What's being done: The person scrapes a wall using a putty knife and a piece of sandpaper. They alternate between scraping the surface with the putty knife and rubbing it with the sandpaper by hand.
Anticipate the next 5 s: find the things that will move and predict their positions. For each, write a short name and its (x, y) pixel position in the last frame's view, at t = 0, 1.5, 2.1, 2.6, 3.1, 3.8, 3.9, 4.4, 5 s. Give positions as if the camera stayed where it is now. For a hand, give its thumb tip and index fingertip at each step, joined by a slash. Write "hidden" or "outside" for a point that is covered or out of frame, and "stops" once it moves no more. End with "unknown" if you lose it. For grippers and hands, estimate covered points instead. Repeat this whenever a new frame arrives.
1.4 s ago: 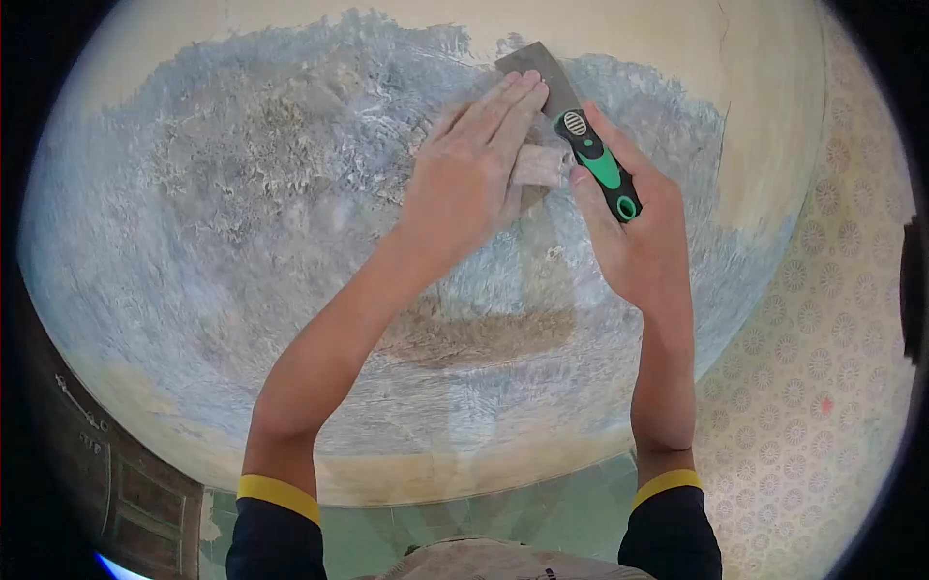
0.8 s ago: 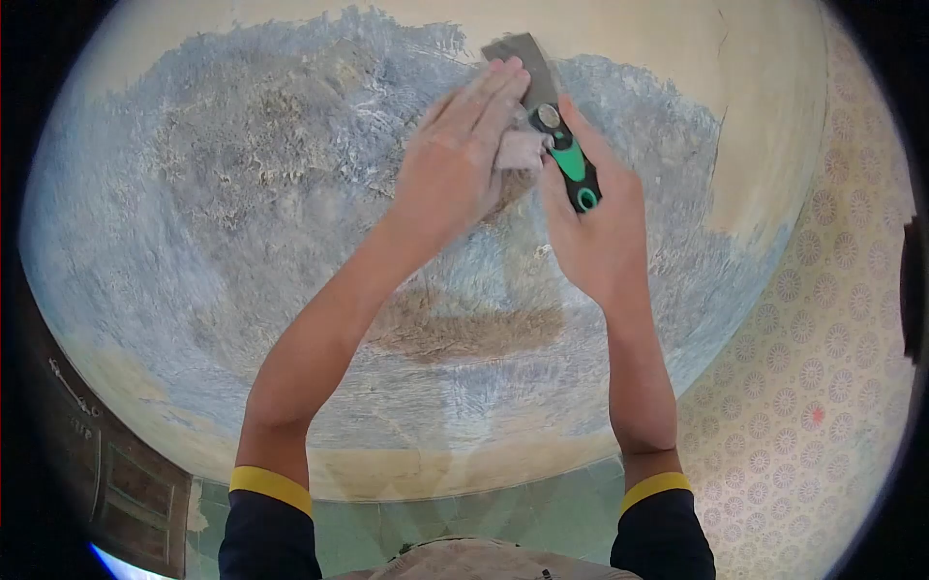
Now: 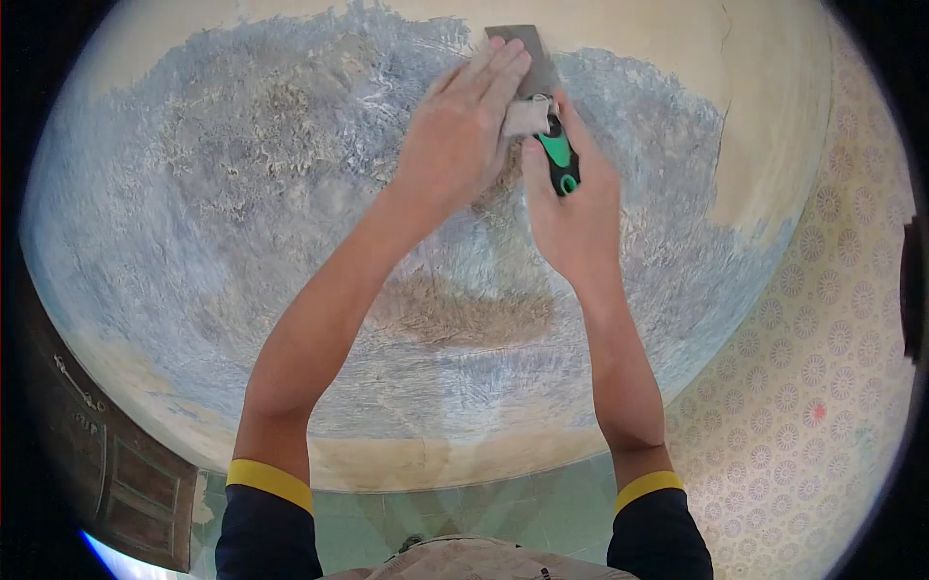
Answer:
putty knife with green and black handle: (540, 99) (456, 462) (469, 407) (483, 364) (484, 357) (482, 353) (482, 355) stops
folded piece of sandpaper: (524, 119) (416, 493) (429, 436) (465, 395) (477, 387) (478, 381) (478, 383) (472, 384) (469, 377)
left hand: (506, 131)/(537, 62) (436, 490)/(440, 489) (429, 422)/(437, 393) (447, 390)/(483, 352) (465, 378)/(485, 337) (476, 375)/(484, 330) stops
right hand: (540, 153)/(572, 103) (469, 484)/(465, 468) (473, 428)/(465, 427) (485, 382)/(476, 386) (485, 378)/(479, 379) (475, 379)/(470, 377) (476, 379)/(472, 377) (469, 383)/(464, 381) (466, 378)/(459, 380)

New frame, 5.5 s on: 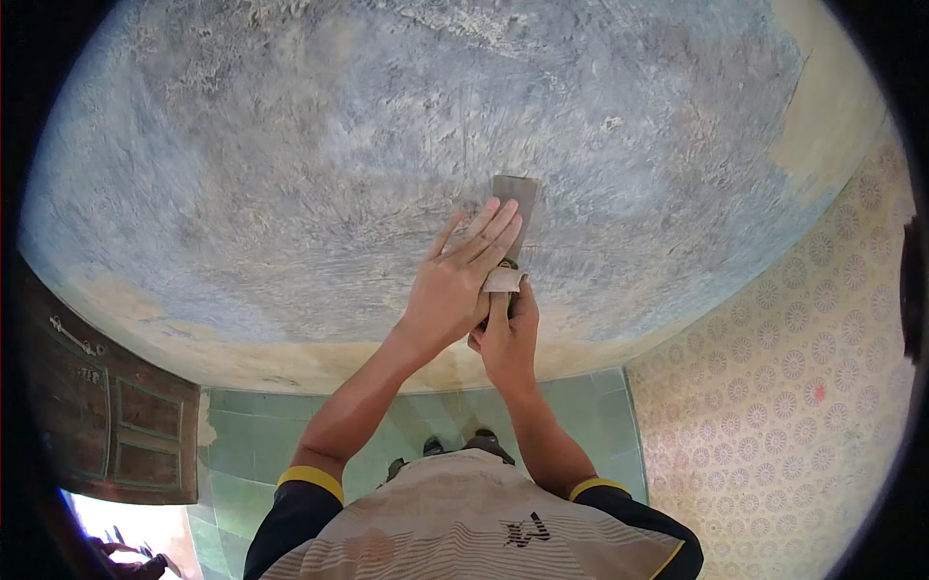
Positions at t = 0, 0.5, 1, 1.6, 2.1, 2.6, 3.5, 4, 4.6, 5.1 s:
putty knife with green and black handle: (508, 257) (506, 259) (510, 258) (522, 249) (535, 232) (541, 229) (545, 214) (486, 208) (482, 202) (490, 374)
folded piece of sandpaper: (501, 280) (496, 282) (502, 282) (512, 276) (525, 261) (530, 253) (538, 239) (478, 245) (479, 238) (476, 375)
left hand: (500, 270)/(519, 220) (499, 277)/(515, 223) (501, 271)/(521, 219) (507, 264)/(531, 212) (522, 250)/(550, 195) (530, 243)/(551, 190) (540, 230)/(555, 174) (474, 236)/(488, 168) (466, 227)/(481, 165) (478, 374)/(485, 355)
right hand: (498, 280)/(487, 285) (493, 283)/(484, 281) (499, 276)/(489, 274) (510, 268)/(501, 272) (524, 255)/(514, 253) (527, 257)/(516, 254) (530, 242)/(519, 243) (475, 245)/(475, 225) (479, 229)/(473, 222) (487, 380)/(485, 397)

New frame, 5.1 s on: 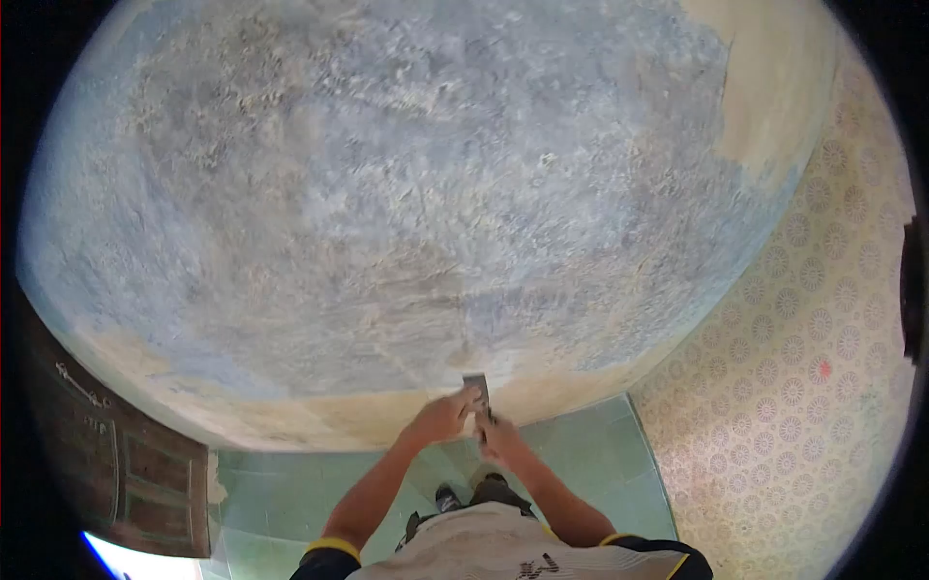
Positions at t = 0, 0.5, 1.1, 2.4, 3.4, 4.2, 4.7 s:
putty knife with green and black handle: (480, 407) (523, 428) (591, 415) (609, 390) (625, 397) (623, 426) (624, 423)
folded piece of sandpaper: (467, 410) (482, 442) (556, 434) outside (586, 91) (642, 185) (607, 339)
left hand: (468, 408)/(474, 391) (502, 441)/(503, 443) (560, 436)/(550, 443) outside (576, 122)/(610, 107) (635, 209)/(663, 195) (609, 334)/(605, 332)
right hand: (478, 413)/(478, 430) (502, 454)/(508, 461) (566, 440)/(579, 440) (606, 388)/(607, 398) (617, 401)/(617, 417) (617, 430)/(622, 444) (618, 433)/(621, 446)

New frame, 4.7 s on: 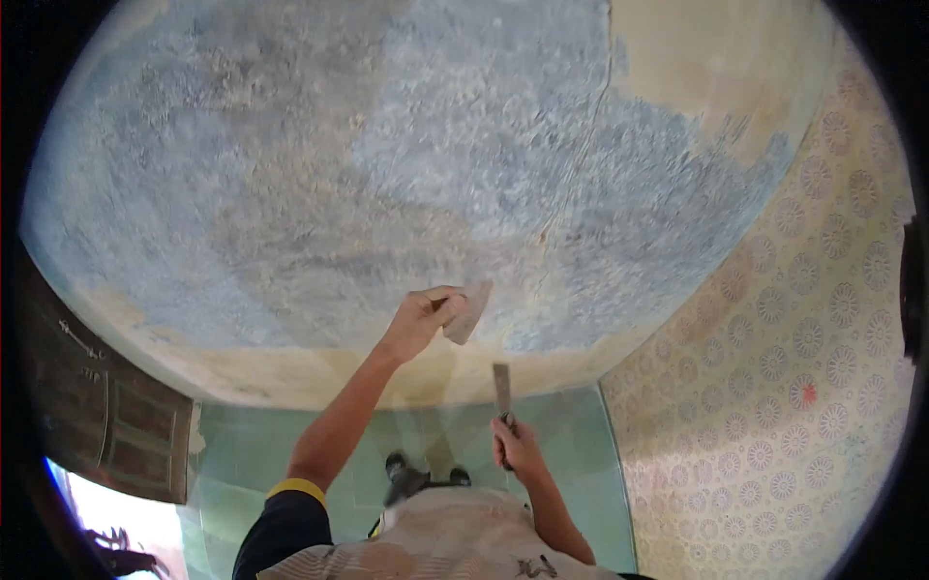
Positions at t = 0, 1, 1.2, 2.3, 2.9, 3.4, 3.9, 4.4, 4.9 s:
putty knife with green and black handle: (505, 413) (446, 402) (460, 402) (476, 397) (472, 403) (384, 383) (305, 370) (264, 392) (256, 402)
folded piece of sandpaper: (467, 312) (413, 413) (422, 416) (438, 422) (426, 420) (350, 407) (278, 393) (250, 421) (249, 437)
left hand: (466, 306)/(470, 304) (402, 399)/(403, 391) (408, 406)/(410, 397) (424, 445)/(424, 427) (417, 436)/(408, 431) (337, 429)/(340, 421) (265, 407)/(270, 401) (243, 427)/(251, 426) (245, 422)/(251, 417)
right hand: (494, 423)/(498, 439) (426, 431)/(430, 428) (433, 430)/(442, 426) (453, 420)/(459, 416) (445, 425)/(454, 413) (365, 407)/(374, 401) (290, 396)/(297, 391) (253, 413)/(261, 408) (247, 426)/(255, 426)

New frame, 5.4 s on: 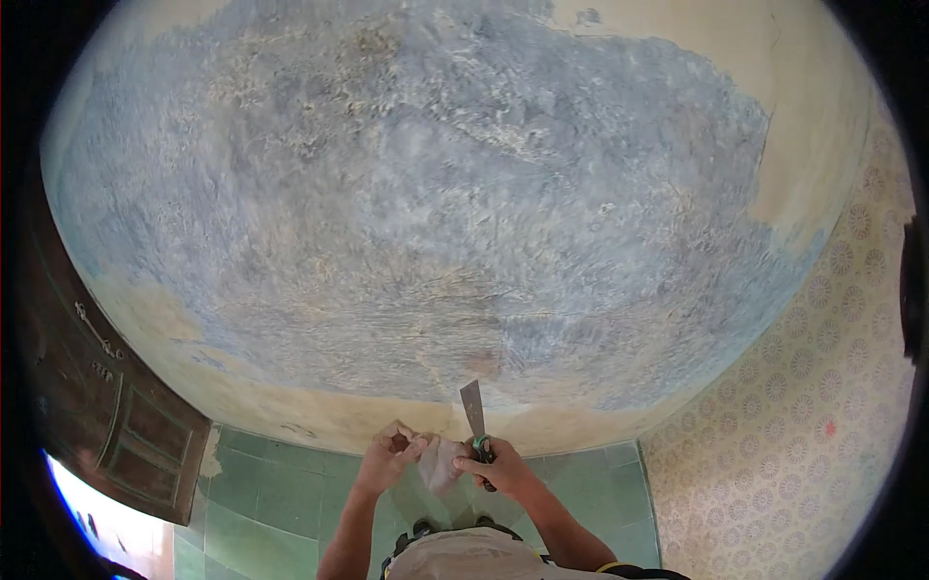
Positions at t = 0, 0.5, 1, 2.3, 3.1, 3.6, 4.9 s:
putty knife with green and black handle: (479, 436) (563, 285) (638, 93) (631, 81) (629, 77) (624, 74) (625, 85)
folded piece of sandpaper: (440, 461) (469, 288) (561, 114) (581, 92) (578, 97) hidden (589, 84)
left hand: (422, 441)/(415, 442) (458, 256)/(455, 255) (550, 125)/(589, 66) (555, 102)/(613, 48) (568, 101)/(594, 44) (560, 102)/(584, 47) (570, 95)/(593, 51)
right hand: (456, 462)/(464, 456) (553, 305)/(547, 287) (643, 116)/(642, 80) (635, 113)/(643, 85) (640, 70)/(619, 119) (617, 74)/(626, 136) (625, 84)/(623, 139)

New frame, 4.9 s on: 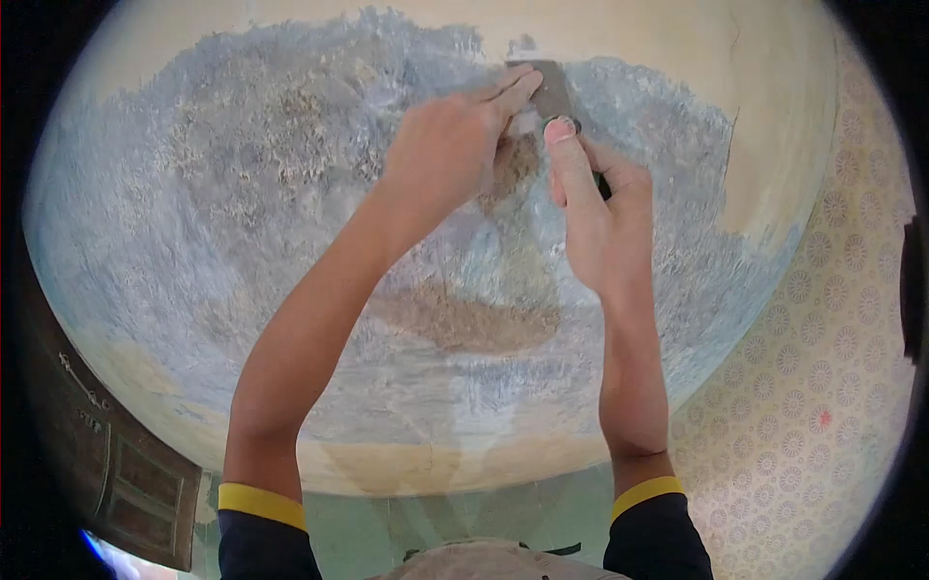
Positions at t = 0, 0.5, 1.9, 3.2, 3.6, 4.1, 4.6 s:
putty knife with green and black handle: (559, 123) (579, 144) (584, 120) (537, 117) (545, 114) (545, 117) (551, 121)
folded piece of sandpaper: (523, 123) (539, 156) (546, 111) (504, 120) (507, 113) (512, 109) (516, 109)
left hand: (503, 139)/(524, 85) (522, 169)/(550, 99) (542, 129)/(563, 77) (497, 129)/(531, 68) (505, 133)/(528, 70) (505, 129)/(540, 63) (514, 129)/(539, 65)
right hand: (552, 128)/(558, 188) (564, 164)/(572, 216) (561, 125)/(576, 188) (503, 134)/(524, 184) (511, 132)/(532, 184) (513, 148)/(534, 189) (525, 152)/(544, 194)

